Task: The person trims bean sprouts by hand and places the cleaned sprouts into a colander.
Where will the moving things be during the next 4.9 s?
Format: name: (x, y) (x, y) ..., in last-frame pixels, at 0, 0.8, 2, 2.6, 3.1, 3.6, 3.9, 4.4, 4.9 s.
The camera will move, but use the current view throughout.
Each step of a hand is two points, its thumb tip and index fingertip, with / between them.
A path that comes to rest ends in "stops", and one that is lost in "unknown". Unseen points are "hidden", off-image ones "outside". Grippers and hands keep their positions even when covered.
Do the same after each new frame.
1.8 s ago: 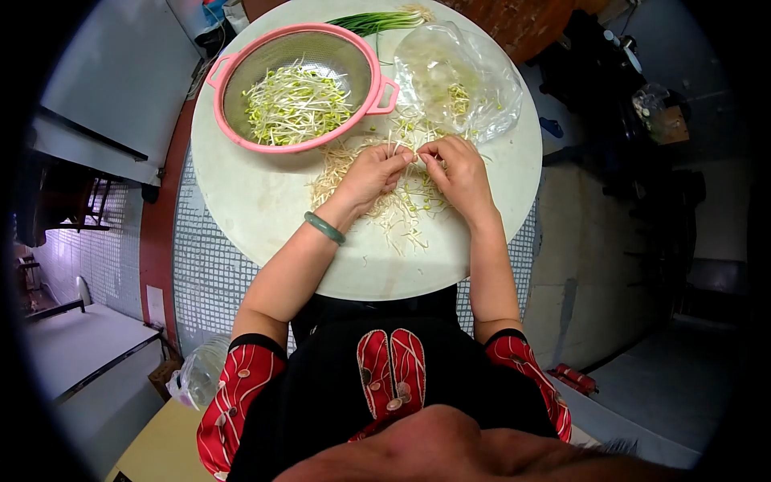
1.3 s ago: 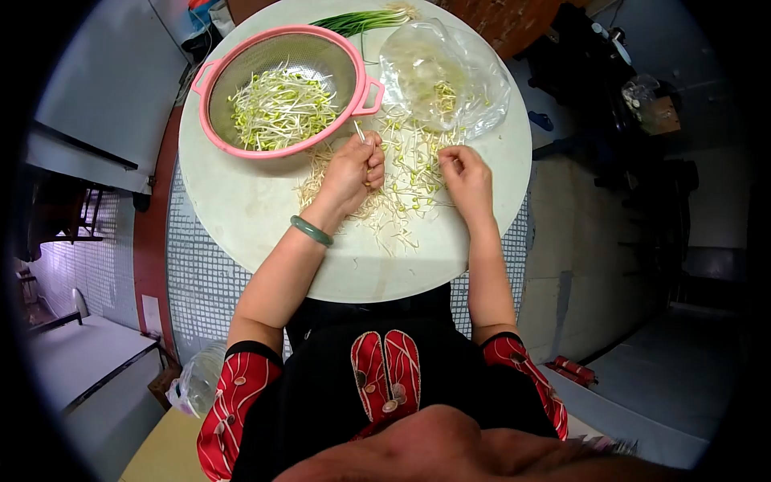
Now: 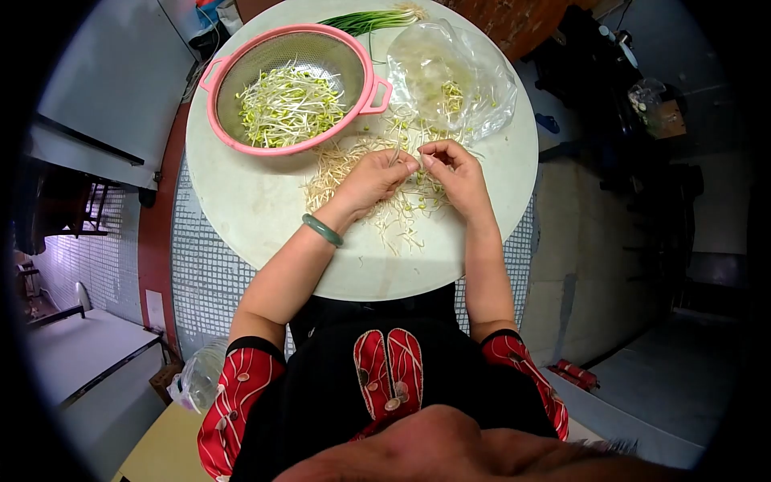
small bunch of bean sprouts: (396, 155) (340, 89) hidden hidden hidden hidden hidden hidden hidden
small bunch of bean sprouts: hidden hidden hidden hidden hidden (441, 205) (436, 202) (408, 187) (372, 170)
left hand: (415, 164)/(415, 170) (341, 104)/(337, 88) (354, 109)/(361, 94) (395, 168)/(400, 151) (389, 169)/(391, 161) (358, 188)/(372, 172) (411, 203)/(412, 195) (398, 169)/(408, 172) (371, 158)/(378, 149)
right hand: (424, 158)/(422, 155) (419, 195)/(422, 189) (415, 192)/(416, 189) (415, 184)/(415, 184) (430, 180)/(427, 178) (451, 216)/(456, 209) (449, 201)/(449, 199) (422, 206)/(421, 205) (421, 219)/(421, 214)

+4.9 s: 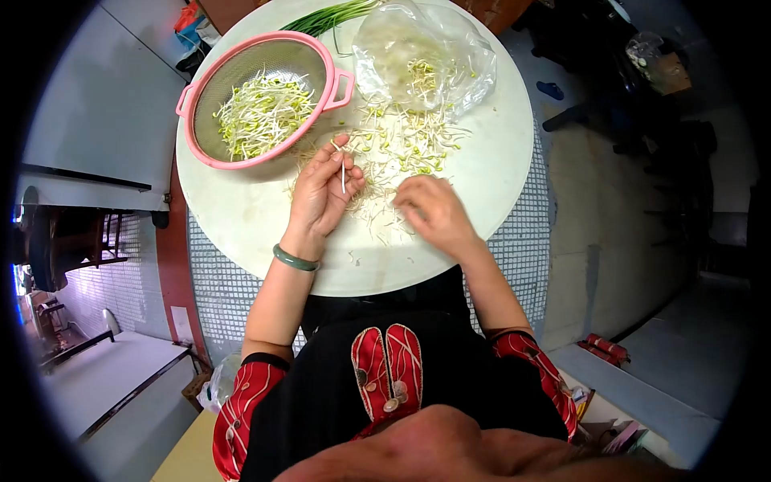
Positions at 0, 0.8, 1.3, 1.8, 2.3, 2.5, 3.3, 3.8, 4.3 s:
small bunch of bean sprouts: (342, 166) (392, 178) (397, 185) (394, 185) (385, 181) (342, 170) (372, 180) (375, 186) (373, 190)
left hand: (338, 155)/(345, 144) (403, 184)/(413, 181) (399, 181)/(399, 190) (404, 191)/(404, 200) (386, 180)/(391, 186) (338, 159)/(346, 152) (395, 179)/(398, 174) (398, 187)/(400, 188) (395, 193)/(399, 194)
right hand: (403, 209)/(402, 204) (424, 181)/(423, 179) (411, 182)/(410, 174) (408, 181)/(406, 173) (412, 191)/(413, 184) (401, 199)/(400, 191) (407, 175)/(407, 172) (402, 182)/(403, 176) (400, 193)/(403, 186)

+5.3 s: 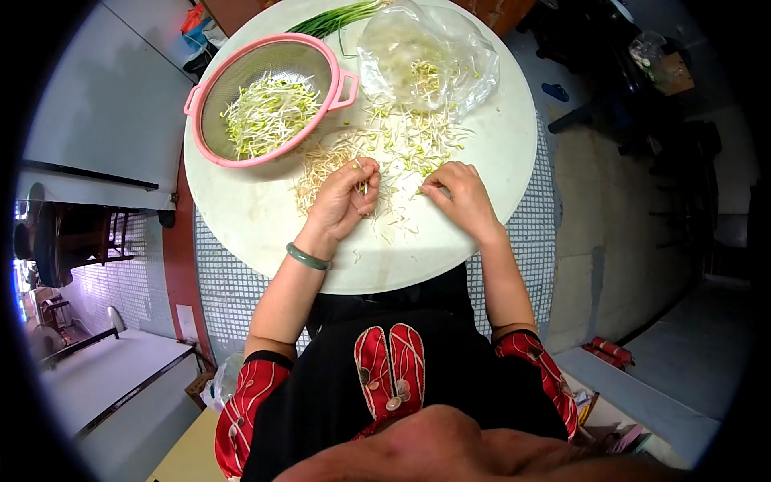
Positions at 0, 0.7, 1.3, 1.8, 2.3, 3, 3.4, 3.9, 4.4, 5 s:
small bunch of bean sprouts: (361, 178) (386, 192) (384, 191) (384, 194) (384, 195) (374, 192) (296, 125) hidden hidden hidden
left hand: (366, 167)/(373, 169) (397, 176)/(412, 181) (401, 189)/(413, 199) (402, 192)/(409, 204) (403, 193)/(409, 205) (391, 194)/(400, 203) (299, 123)/(301, 103) (292, 126)/(295, 112) (363, 163)/(364, 157) (366, 168)/(364, 165)
right hand: (425, 193)/(431, 185) (411, 195)/(422, 192) (419, 183)/(417, 160) (413, 199)/(413, 189) (406, 197)/(414, 191) (418, 195)/(419, 189) (404, 199)/(403, 195) (383, 164)/(381, 162) (395, 157)/(393, 153) (388, 165)/(390, 160)

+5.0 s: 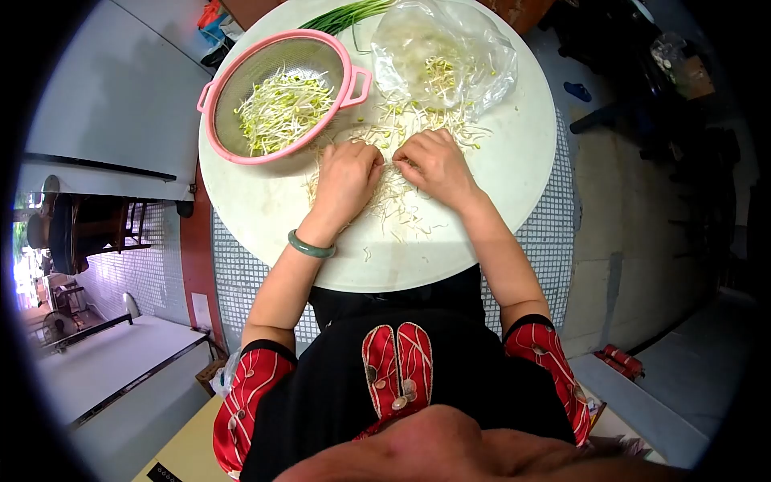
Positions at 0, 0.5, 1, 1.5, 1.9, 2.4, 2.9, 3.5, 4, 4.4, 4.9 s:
left hand: (378, 167)/(376, 163) (371, 161)/(370, 156) (312, 144)/(317, 121) (383, 158)/(390, 155) (386, 174)/(387, 176) (377, 178)/(377, 176) (296, 139)/(293, 125) (369, 167)/(371, 160) (348, 170)/(350, 168) (334, 182)/(333, 172) (332, 177)/(332, 163)
right hand: (401, 164)/(403, 159) (406, 157)/(410, 154) (386, 145)/(391, 140) (389, 167)/(394, 162) (398, 170)/(394, 163) (400, 175)/(402, 168) (388, 137)/(392, 133) (394, 167)/(400, 162) (365, 151)/(371, 146) (360, 131)/(375, 134) (367, 133)/(370, 130)

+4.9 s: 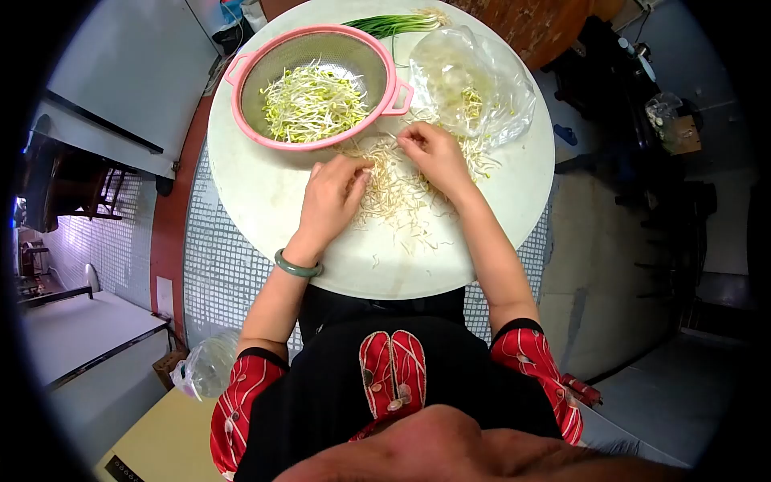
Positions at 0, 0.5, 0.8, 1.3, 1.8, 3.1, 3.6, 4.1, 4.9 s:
bean sprout: hidden (425, 173) (404, 101) hidden hidden hidden hidden hidden hidden
left hand: (366, 179)/(369, 165) (393, 180)/(398, 164) (389, 183)/(382, 182) (401, 174)/(401, 166) (429, 155)/(435, 159) (401, 156)/(408, 149) (396, 151)/(400, 146) (402, 151)/(404, 139) (401, 161)/(392, 158)
right hand: (401, 144)/(402, 142) (428, 177)/(425, 174) (425, 111)/(421, 110) (440, 144)/(452, 146) (438, 140)/(436, 141) (397, 67)/(399, 55) (454, 147)/(454, 140) (433, 157)/(431, 156) (428, 83)/(432, 80)

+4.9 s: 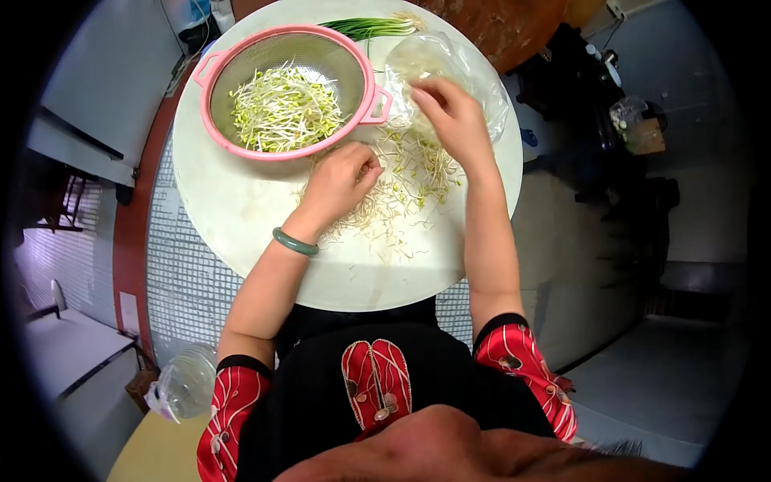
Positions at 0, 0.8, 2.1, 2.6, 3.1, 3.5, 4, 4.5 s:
bean sprout: hidden hidden hidden (408, 189) (392, 188) (400, 172) (350, 90) (350, 90)
left hand: (379, 171)/(370, 168) (394, 177)/(394, 172) (383, 157)/(391, 163) (367, 145)/(380, 148) (397, 191)/(397, 194) (388, 175)/(391, 175) (300, 110)/(304, 84) (319, 205)/(325, 187)
right hand: (414, 93)/(416, 89) (436, 175)/(432, 176) (395, 187)/(393, 187) (416, 181)/(408, 185) (400, 189)/(399, 181) (418, 175)/(421, 170) (394, 189)/(395, 187) (377, 193)/(377, 188)

